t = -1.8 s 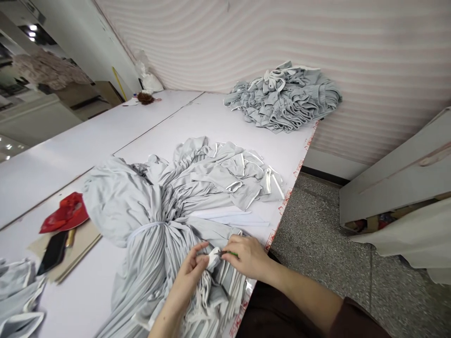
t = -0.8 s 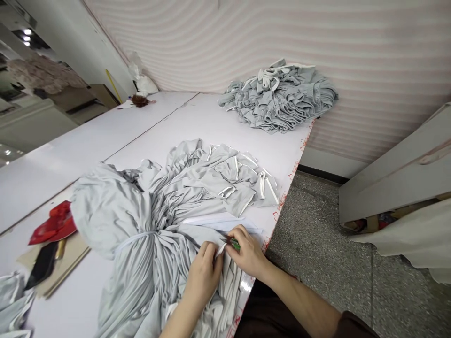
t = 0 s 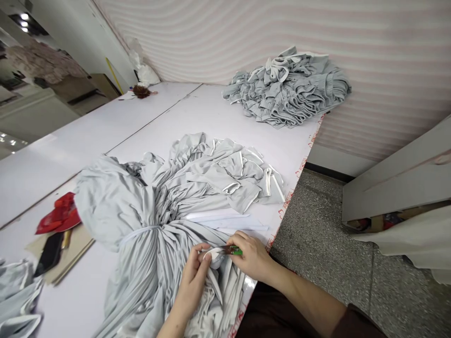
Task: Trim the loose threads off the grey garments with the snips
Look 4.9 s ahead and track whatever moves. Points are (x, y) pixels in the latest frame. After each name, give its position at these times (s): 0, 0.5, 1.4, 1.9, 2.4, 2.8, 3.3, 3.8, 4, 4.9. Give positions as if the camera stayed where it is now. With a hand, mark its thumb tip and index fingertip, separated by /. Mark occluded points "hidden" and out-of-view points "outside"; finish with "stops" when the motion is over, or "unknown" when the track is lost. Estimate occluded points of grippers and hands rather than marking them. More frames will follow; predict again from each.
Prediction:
green-handled thread snips: (231, 250) (228, 252) (244, 249) (240, 233) (238, 251) (238, 257) (239, 255) (235, 256) (233, 258) (243, 245)
left hand: (210, 254)/(209, 249) (207, 252)/(208, 245) (210, 259)/(211, 267) (230, 260)/(225, 256) (215, 262)/(223, 260) (210, 266)/(217, 268) (210, 268)/(216, 271) (208, 268)/(212, 272) (212, 262)/(213, 261) (206, 250)/(208, 255)
right hand: (232, 256)/(226, 250) (226, 257)/(223, 252) (237, 250)/(237, 245) (240, 238)/(239, 235) (238, 255)/(233, 249) (229, 261)/(225, 254) (229, 258)/(225, 254) (226, 264)/(223, 256) (234, 260)/(227, 252) (237, 245)/(235, 243)

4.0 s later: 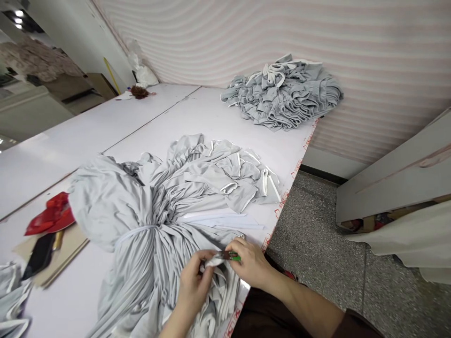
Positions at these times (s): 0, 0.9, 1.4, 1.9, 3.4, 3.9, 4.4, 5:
green-handled thread snips: (230, 256) (240, 243) (240, 238) (236, 241) (234, 255) (231, 247) (234, 252) (233, 251)
left hand: (210, 260)/(210, 259) (204, 248)/(206, 253) (221, 251)/(221, 254) (222, 255)/(223, 259) (212, 270)/(219, 268) (214, 261)/(216, 256) (210, 250)/(209, 249) (210, 250)/(207, 249)
right hand: (231, 258)/(224, 251) (234, 243)/(232, 241) (242, 241)/(237, 235) (233, 245)/(231, 242) (225, 258)/(222, 257) (231, 250)/(224, 247) (226, 258)/(223, 252) (226, 256)/(223, 251)

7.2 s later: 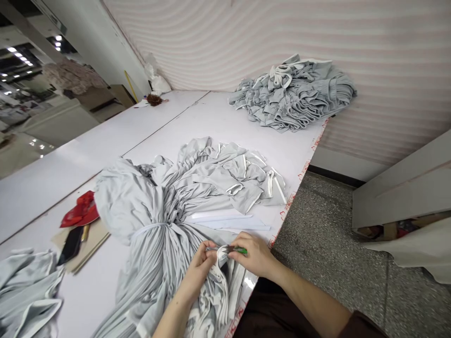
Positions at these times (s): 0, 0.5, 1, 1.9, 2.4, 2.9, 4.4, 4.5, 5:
green-handled thread snips: (236, 249) (239, 258) (240, 254) (231, 258) (240, 191) (230, 214) (235, 227) stops
tied bundle of grey garments: (171, 221) (172, 220) (172, 218) (170, 216) (160, 216) (135, 227) (144, 220) stops
left hand: (216, 249)/(214, 247) (216, 270)/(221, 277) (217, 269)/(213, 278) (141, 255)/(144, 260) (189, 256)/(189, 259) (187, 253)/(187, 251) (214, 235)/(216, 239) stops
right hand: (230, 254)/(228, 248) (235, 265)/(231, 259) (235, 254)/(234, 253) (227, 262)/(227, 259) (240, 196)/(236, 192) (227, 216)/(224, 212) (229, 231)/(225, 225) stops

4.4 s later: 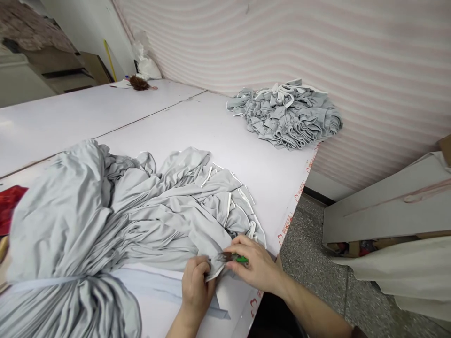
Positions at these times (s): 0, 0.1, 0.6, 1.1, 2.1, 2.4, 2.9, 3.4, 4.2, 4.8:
green-handled thread snips: (235, 257) (233, 257) (234, 258) (236, 262) (237, 257) (232, 250) (229, 264) (232, 252) (246, 245) (233, 254)
tied bundle of grey garments: (113, 249) (114, 249) (116, 248) (117, 249) (118, 250) (118, 250) (112, 254) (112, 251) (115, 252) (123, 250)
left hand: (207, 265)/(211, 272) (207, 266)/(212, 269) (206, 269)/(213, 270) (209, 268)/(212, 272) (211, 268)/(212, 274) (210, 259)/(208, 248) (207, 259)/(205, 243) (203, 277)/(198, 278) (219, 265)/(217, 267) (218, 262)/(216, 252)
right hand: (228, 262)/(222, 253) (228, 261)/(223, 253) (227, 260)/(222, 256) (230, 265)/(225, 256) (228, 265)/(225, 254) (233, 256)/(225, 249) (222, 266)/(218, 260) (238, 254)/(229, 251) (233, 247)/(235, 247) (240, 259)/(227, 250)

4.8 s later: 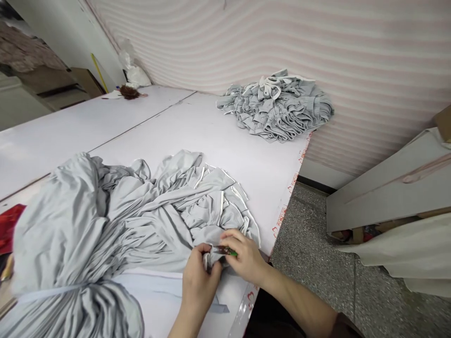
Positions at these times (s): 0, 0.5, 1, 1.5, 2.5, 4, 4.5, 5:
green-handled thread snips: (225, 251) (240, 255) (235, 252) (237, 254) (247, 251) (250, 253) (244, 251) (241, 252)
tied bundle of grey garments: (115, 255) (119, 254) (119, 253) (119, 254) (125, 250) (130, 248) (127, 249) (126, 251)
left hand: (212, 260)/(210, 250) (211, 265)/(217, 265) (213, 264)/(215, 265) (215, 249)/(212, 242) (225, 259)/(224, 255) (221, 262)/(229, 263) (222, 248)/(220, 243) (223, 248)/(219, 238)
right hand: (233, 255)/(219, 247) (232, 261)/(227, 249) (231, 260)/(226, 247) (227, 261)/(224, 253) (245, 256)/(238, 249) (240, 259)/(236, 249) (238, 256)/(234, 246) (235, 256)/(232, 250)

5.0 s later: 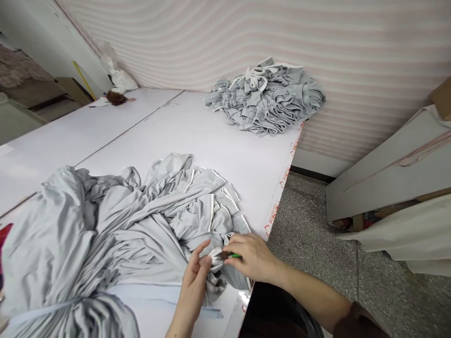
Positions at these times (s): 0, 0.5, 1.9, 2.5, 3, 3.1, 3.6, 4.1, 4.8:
green-handled thread snips: (231, 254) (243, 241) (234, 268) (234, 267) (238, 266) (236, 272) (235, 270) (236, 267) (229, 267)
left hand: (209, 254)/(208, 242) (222, 264)/(221, 253) (204, 284)/(206, 299) (208, 286)/(211, 300) (208, 287)/(215, 297) (209, 287)/(216, 298) (208, 287)/(214, 298) (207, 288)/(214, 298) (202, 266)/(200, 258)
right hand: (224, 260)/(222, 253) (237, 243)/(238, 247) (226, 275)/(223, 267) (230, 273)/(226, 270) (230, 271)/(228, 268) (228, 277)/(225, 271) (226, 275)/(222, 269) (227, 274)/(225, 268) (223, 274)/(220, 265)

